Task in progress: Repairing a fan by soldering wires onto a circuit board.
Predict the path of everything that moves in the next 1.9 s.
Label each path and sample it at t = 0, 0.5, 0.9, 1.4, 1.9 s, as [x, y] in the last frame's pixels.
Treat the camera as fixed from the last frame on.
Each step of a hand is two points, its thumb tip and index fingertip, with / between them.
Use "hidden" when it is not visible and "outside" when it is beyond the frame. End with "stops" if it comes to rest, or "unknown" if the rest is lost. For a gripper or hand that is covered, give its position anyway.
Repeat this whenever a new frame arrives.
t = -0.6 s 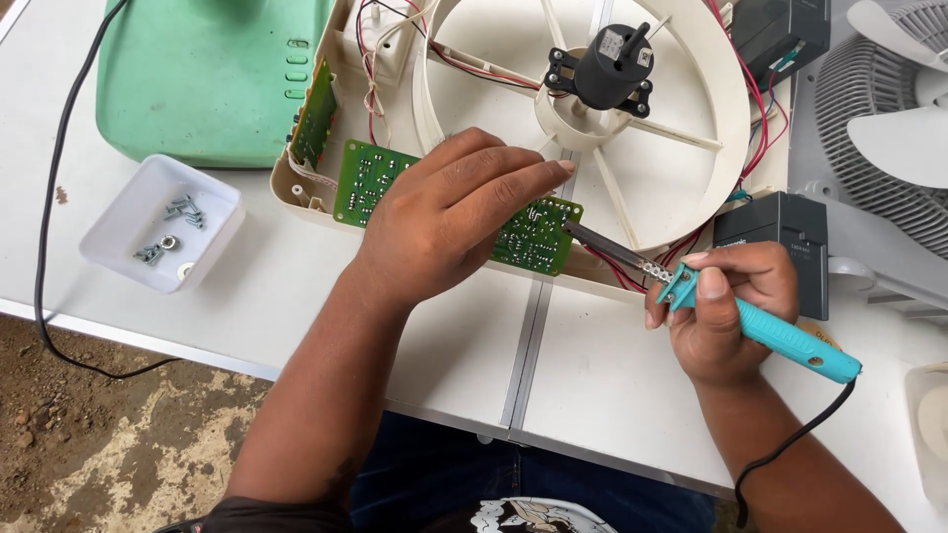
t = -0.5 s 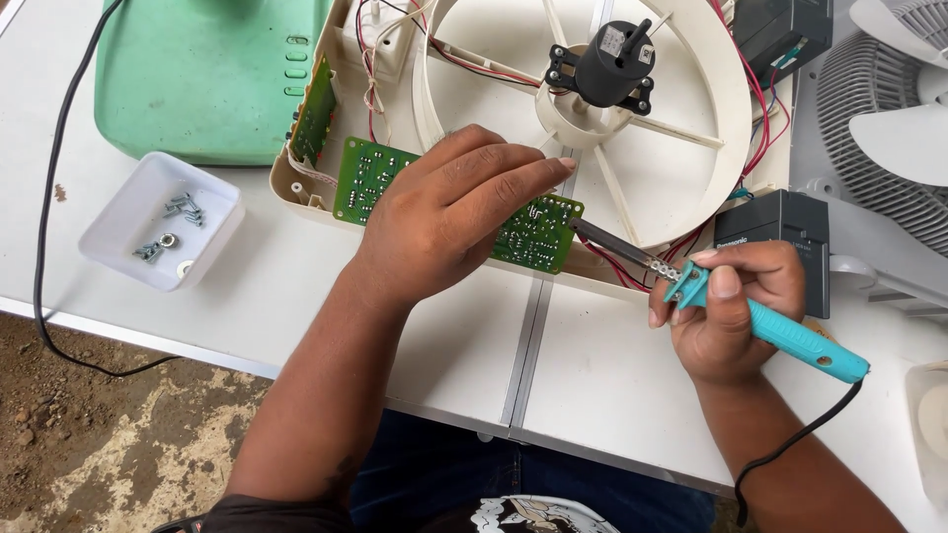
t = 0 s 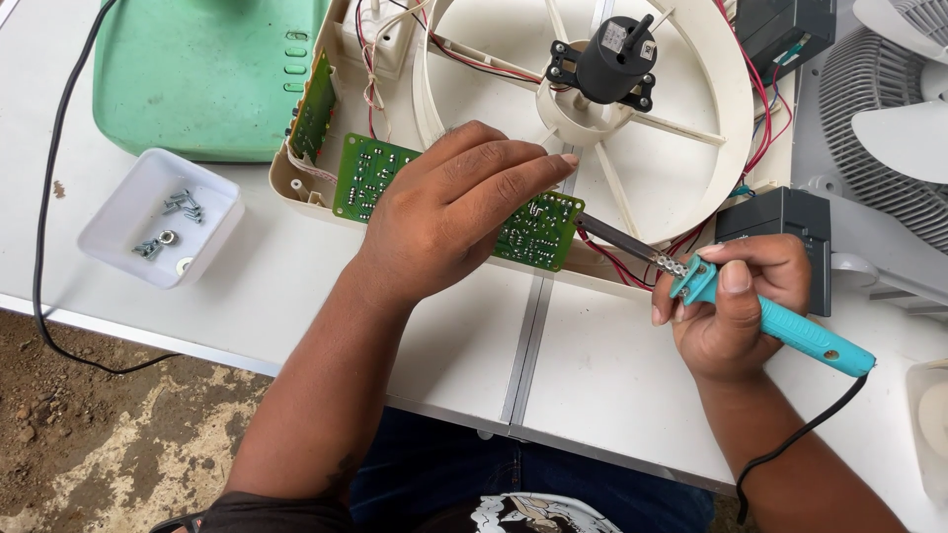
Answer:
turquoise soldering iron: [730, 293] [718, 293] [709, 302] [705, 307] [720, 299]
right hand: [733, 267]/[715, 263] [715, 266]/[704, 264] [700, 276]/[696, 270] [696, 280]/[692, 271] [718, 273]/[713, 269]

